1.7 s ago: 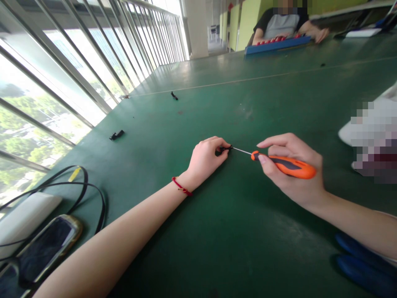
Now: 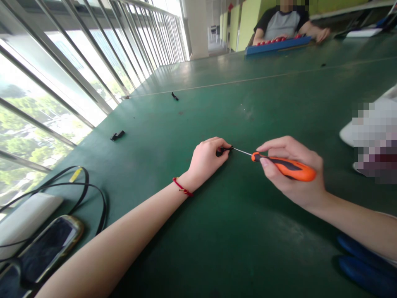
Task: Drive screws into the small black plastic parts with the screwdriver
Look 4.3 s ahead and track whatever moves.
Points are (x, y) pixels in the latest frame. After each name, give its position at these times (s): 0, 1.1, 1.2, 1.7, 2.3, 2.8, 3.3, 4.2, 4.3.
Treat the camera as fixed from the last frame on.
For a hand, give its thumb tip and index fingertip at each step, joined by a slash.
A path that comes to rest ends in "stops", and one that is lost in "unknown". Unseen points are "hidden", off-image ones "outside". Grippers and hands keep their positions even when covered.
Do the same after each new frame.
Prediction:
right hand: (260, 162)/(261, 155) (262, 161)/(262, 157) (261, 159)/(267, 147) (262, 159)/(265, 148) (261, 159)/(264, 149) (260, 161)/(261, 155) (261, 158)/(263, 152) (261, 161)/(273, 138) (261, 160)/(264, 150)

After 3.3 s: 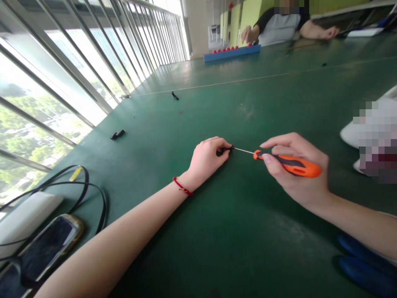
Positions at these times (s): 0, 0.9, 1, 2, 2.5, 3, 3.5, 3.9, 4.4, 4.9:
orange and black screwdriver: (282, 162) (281, 163) (281, 163) (282, 164) (281, 163) (282, 157) (279, 148) (279, 164) stops
right hand: (262, 157)/(263, 152) (262, 160)/(274, 137) (261, 159)/(265, 150) (261, 159)/(272, 137) (262, 159)/(276, 133) (262, 158)/(279, 131) (263, 158)/(275, 137) (260, 159)/(261, 151) (262, 159)/(264, 154) (262, 158)/(263, 156)

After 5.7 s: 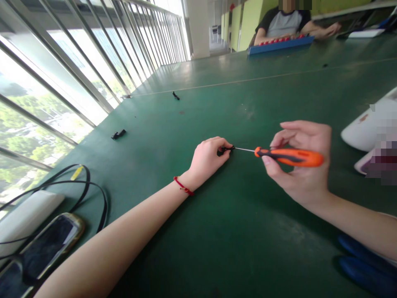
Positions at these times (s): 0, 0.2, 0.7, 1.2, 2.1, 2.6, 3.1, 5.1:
orange and black screwdriver: (283, 156) (281, 164) (286, 161) (261, 126) (255, 113) (254, 113) (256, 112) (251, 115)
right hand: (262, 159)/(280, 130) (260, 159)/(262, 153) (264, 156)/(276, 153) (256, 99)/(263, 131) (252, 89)/(255, 112) (251, 89)/(254, 111) (250, 88)/(255, 109) (245, 96)/(251, 101)

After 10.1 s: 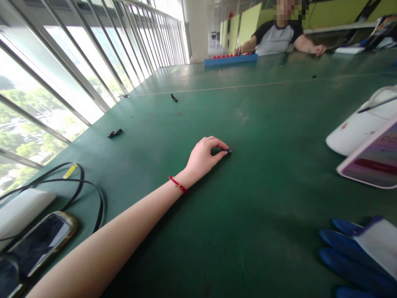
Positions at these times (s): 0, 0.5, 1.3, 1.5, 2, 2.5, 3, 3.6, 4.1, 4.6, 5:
orange and black screwdriver: hidden (289, 83) (256, 150) (256, 152) (257, 152) (257, 152) (258, 150) (274, 144) (253, 152) (246, 159) (245, 160)
small black plastic part: (221, 151) (221, 150) (224, 152) (224, 153) (224, 153) (223, 151) (227, 151) (223, 155) (130, 142) (127, 155) (126, 155)
left hand: (226, 152)/(228, 151) (225, 152)/(228, 151) (227, 153)/(228, 153) (226, 155)/(229, 154) (225, 155)/(228, 154) (226, 153)/(228, 153) (227, 153)/(227, 152) (225, 158)/(227, 158) (140, 145)/(136, 143) (123, 152)/(119, 151) (126, 155)/(123, 155)

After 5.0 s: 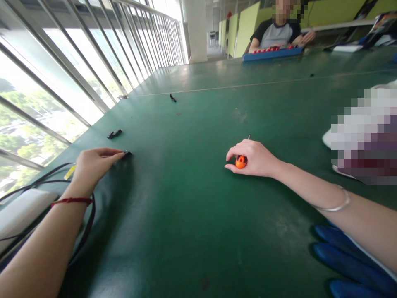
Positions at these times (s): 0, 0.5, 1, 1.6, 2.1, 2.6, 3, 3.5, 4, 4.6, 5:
orange and black screwdriver: (243, 159) (243, 159) (242, 159) (242, 158) (282, 194) (257, 163) (263, 160) (281, 168) (283, 170) (280, 161) (282, 160)
small black plastic part: (126, 155) (125, 156) (126, 156) (125, 156) (125, 155) (179, 147) (225, 152) stops
left hand: (126, 155)/(123, 155) (124, 155)/(121, 156) (124, 157)/(121, 155) (124, 158)/(120, 157) (125, 156)/(124, 156) (180, 147)/(177, 149) (228, 152)/(230, 152) (229, 154)/(231, 153) stops
right hand: (227, 167)/(230, 163) (227, 168)/(230, 163) (227, 168)/(230, 163) (227, 165)/(229, 161) (261, 182)/(251, 177) (248, 168)/(246, 163) (253, 165)/(252, 159) (263, 164)/(265, 169) (265, 164)/(265, 170) (265, 162)/(270, 152) (266, 157)/(272, 151)

